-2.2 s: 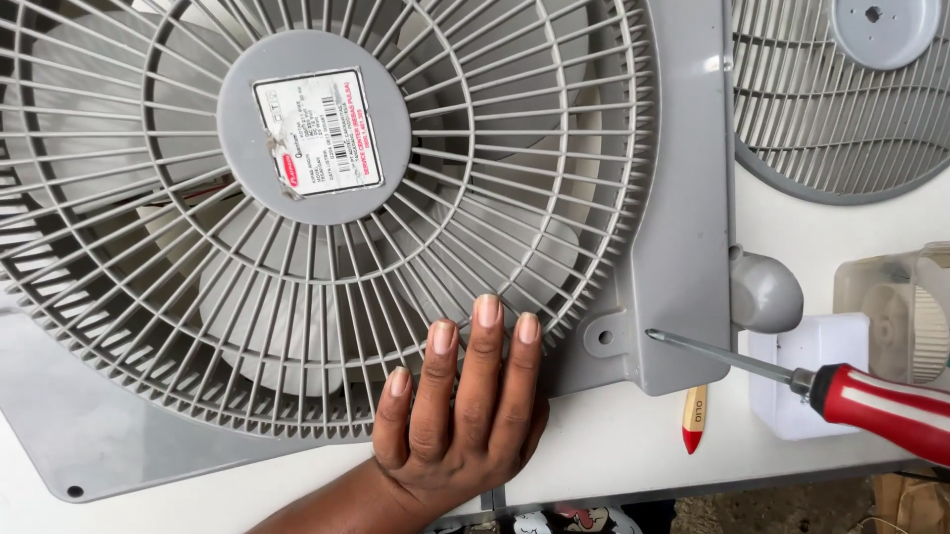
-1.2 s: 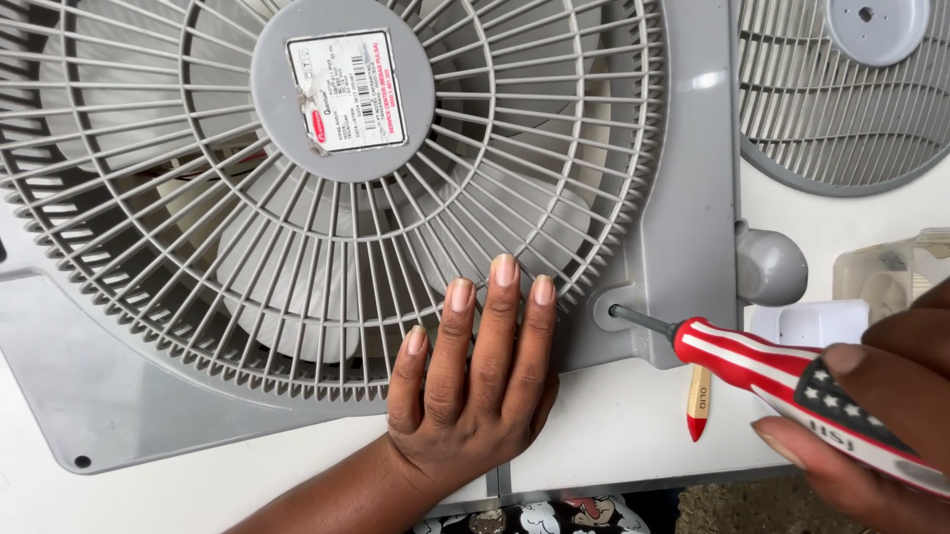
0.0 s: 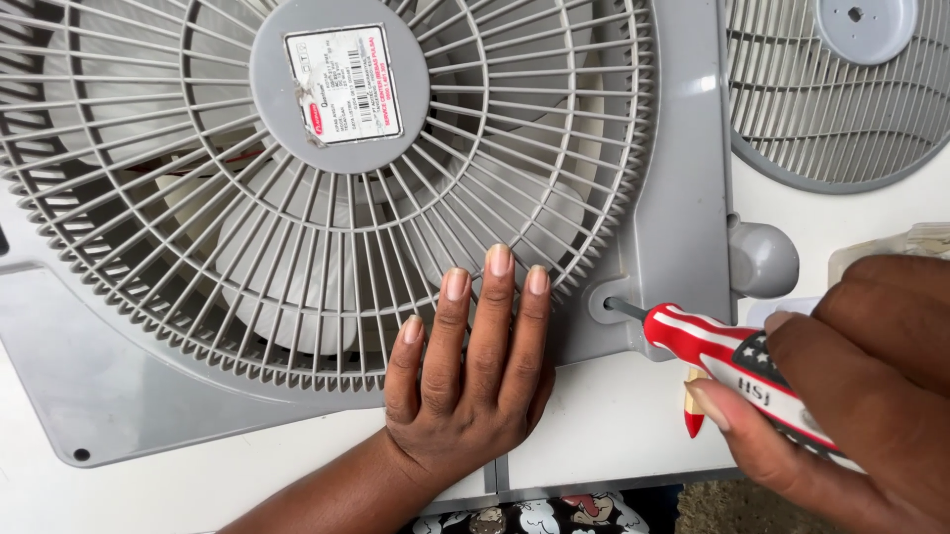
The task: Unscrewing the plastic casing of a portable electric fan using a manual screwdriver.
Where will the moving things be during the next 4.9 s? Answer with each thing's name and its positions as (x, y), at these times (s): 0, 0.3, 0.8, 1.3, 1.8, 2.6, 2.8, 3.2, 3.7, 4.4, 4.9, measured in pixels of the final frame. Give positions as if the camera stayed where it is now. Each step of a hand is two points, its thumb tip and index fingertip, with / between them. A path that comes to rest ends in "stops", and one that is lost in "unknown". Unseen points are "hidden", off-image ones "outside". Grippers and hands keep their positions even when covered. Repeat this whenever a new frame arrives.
screwdriver with stars-and-stripes handle: (735, 360) (735, 357) (728, 373) (770, 357) (732, 372) (726, 373) (725, 376) (722, 408) (728, 390) (748, 425) (730, 407)
left hand: (521, 353)/(537, 272) (523, 347)/(537, 269) (518, 363)/(538, 270) (665, 461)/(695, 334) (714, 400)/(732, 331) (741, 417)/(683, 354) (719, 406)/(688, 369) (749, 445)/(676, 387) (750, 425)/(674, 359) (745, 462)/(770, 403) (732, 438)/(780, 347)
right hand: (708, 395)/(769, 312) (712, 405)/(806, 320) (722, 425)/(740, 341) (772, 412)/(739, 337) (752, 428)/(796, 324) (707, 415)/(926, 388) (740, 438)/(829, 365) (726, 455)/(816, 367) (771, 438)/(845, 361) (808, 447)/(869, 359) (772, 454)/(910, 351)

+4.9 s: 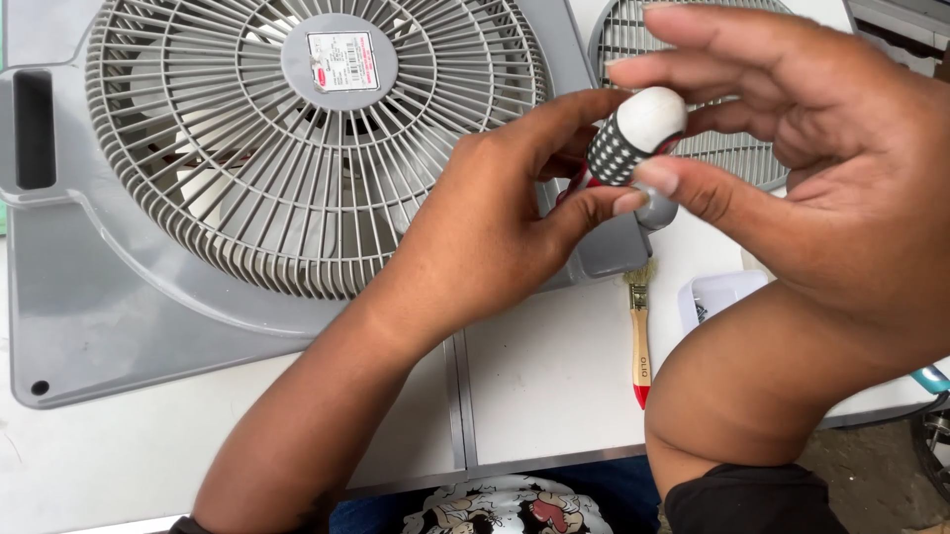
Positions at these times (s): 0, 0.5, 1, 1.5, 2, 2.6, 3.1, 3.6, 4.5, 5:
screwdriver with stars-and-stripes handle: (613, 153) (615, 157) (621, 167) (610, 165) (626, 162) (618, 172) (616, 165) (621, 170) (613, 166) (622, 142)
left hand: (629, 197)/(632, 104) (620, 211)/(600, 153) (631, 217)/(592, 162) (629, 224)/(580, 172) (648, 214)/(584, 174) (640, 218)/(608, 173) (639, 210)/(619, 167) (614, 209)/(634, 164) (615, 207)/(606, 176) (639, 196)/(631, 134)
right hand: (646, 171)/(667, 20) (629, 202)/(649, 68) (645, 181)/(660, 85) (630, 186)/(632, 77) (638, 177)/(642, 77) (658, 167)/(662, 61) (663, 153)/(655, 75) (655, 179)/(654, 92) (632, 180)/(638, 85) (651, 146)/(675, 39)

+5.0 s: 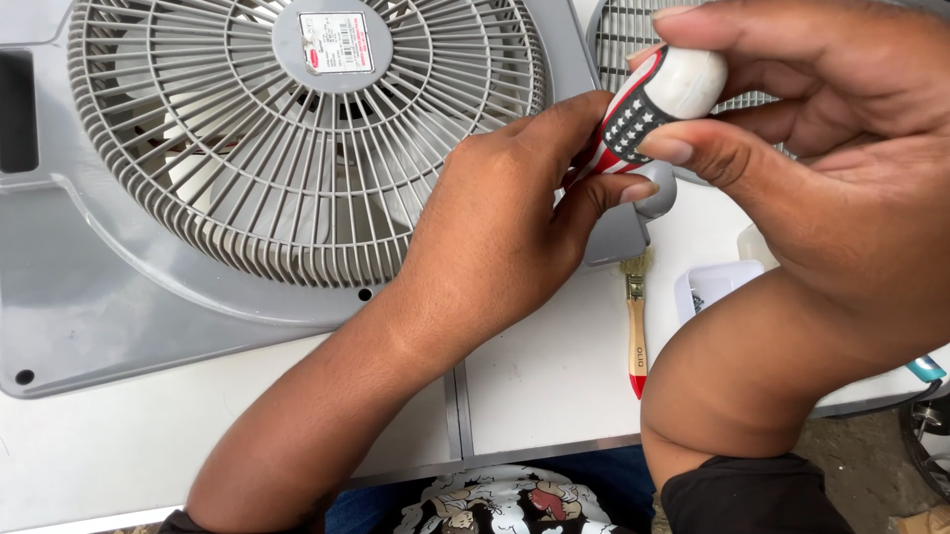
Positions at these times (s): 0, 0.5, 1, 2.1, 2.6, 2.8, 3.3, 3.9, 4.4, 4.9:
screwdriver with stars-and-stripes handle: (623, 128) (624, 127) (617, 137) (632, 149) (606, 147) (610, 153) (603, 161) (622, 160) (613, 164) (610, 153)
left hand: (639, 183)/(633, 119) (637, 179)/(632, 103) (611, 185)/(609, 132) (589, 199)/(620, 134) (610, 191)/(610, 143) (626, 204)/(596, 145) (649, 222)/(604, 159) (671, 196)/(667, 121) (670, 204)/(663, 116) (652, 188)/(646, 96)
right hand: (653, 132)/(679, 20) (655, 126)/(687, 17) (630, 145)/(653, 57) (600, 165)/(697, 98) (628, 164)/(618, 59) (608, 142)/(647, 37) (615, 152)/(668, 68) (640, 144)/(662, 55) (669, 118)/(681, 77) (648, 152)/(667, 22)

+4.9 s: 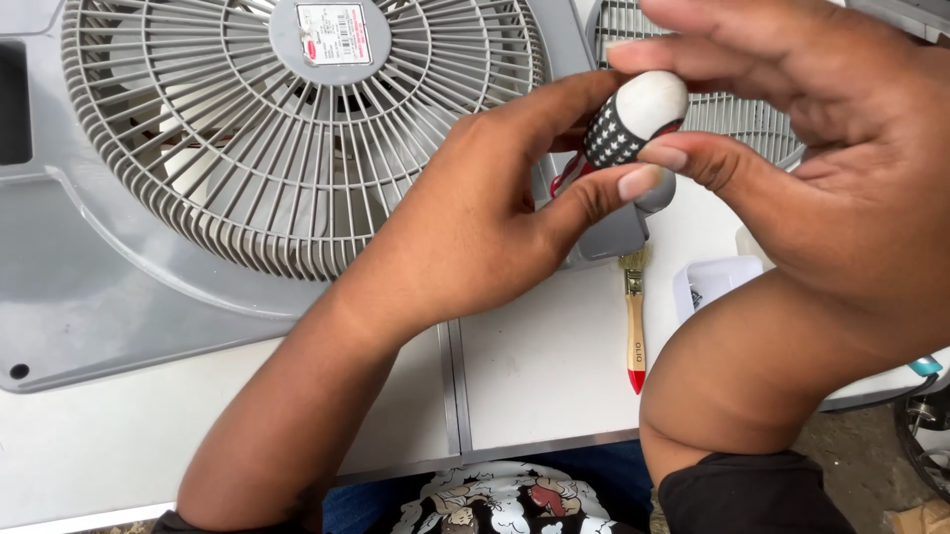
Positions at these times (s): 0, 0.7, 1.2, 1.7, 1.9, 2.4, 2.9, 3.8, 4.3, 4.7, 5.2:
screwdriver with stars-and-stripes handle: (606, 142) (598, 149) (610, 147) (601, 152) (612, 145) (608, 151) (616, 153) (616, 158) (618, 158) (609, 151) (614, 132)
left hand: (649, 177)/(642, 85) (664, 199)/(590, 135) (655, 189)/(592, 136) (668, 195)/(577, 138) (653, 190)/(639, 108) (658, 185)/(649, 104) (649, 186)/(644, 132) (623, 210)/(581, 173) (623, 208)/(583, 155) (612, 198)/(615, 153) (642, 179)/(613, 100)
right hand: (645, 141)/(662, 9) (632, 142)/(645, 63) (638, 152)/(647, 77) (662, 124)/(665, 61) (668, 113)/(691, 35) (652, 139)/(658, 51) (662, 135)/(662, 75) (647, 115)/(651, 90) (631, 141)/(677, 65) (642, 131)/(637, 59) (631, 129)/(660, 32)

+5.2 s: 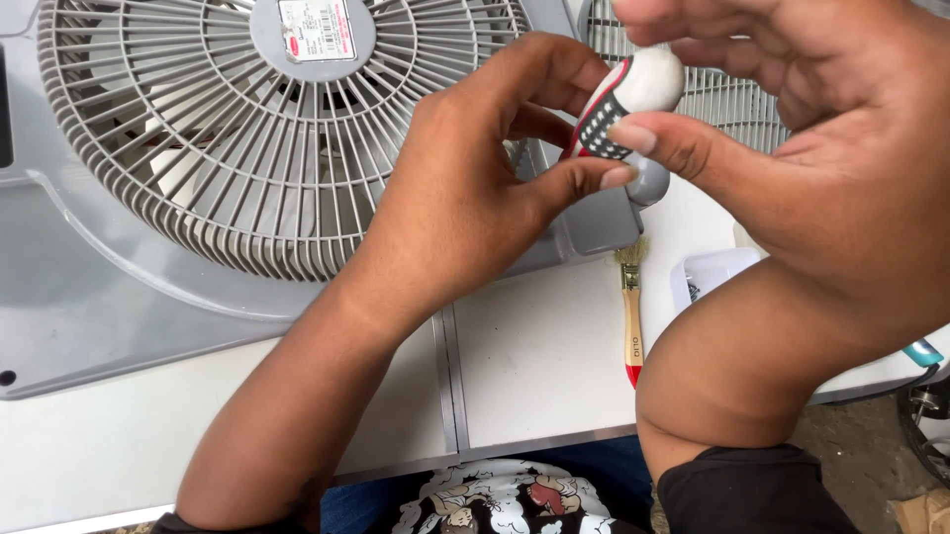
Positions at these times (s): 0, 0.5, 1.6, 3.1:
left hand: (635, 170)/(603, 88) (645, 164)/(605, 88) (662, 175)/(639, 111) (647, 159)/(616, 93)
right hand: (623, 118)/(651, 16) (621, 151)/(651, 4) (645, 138)/(651, 46) (627, 135)/(650, 28)

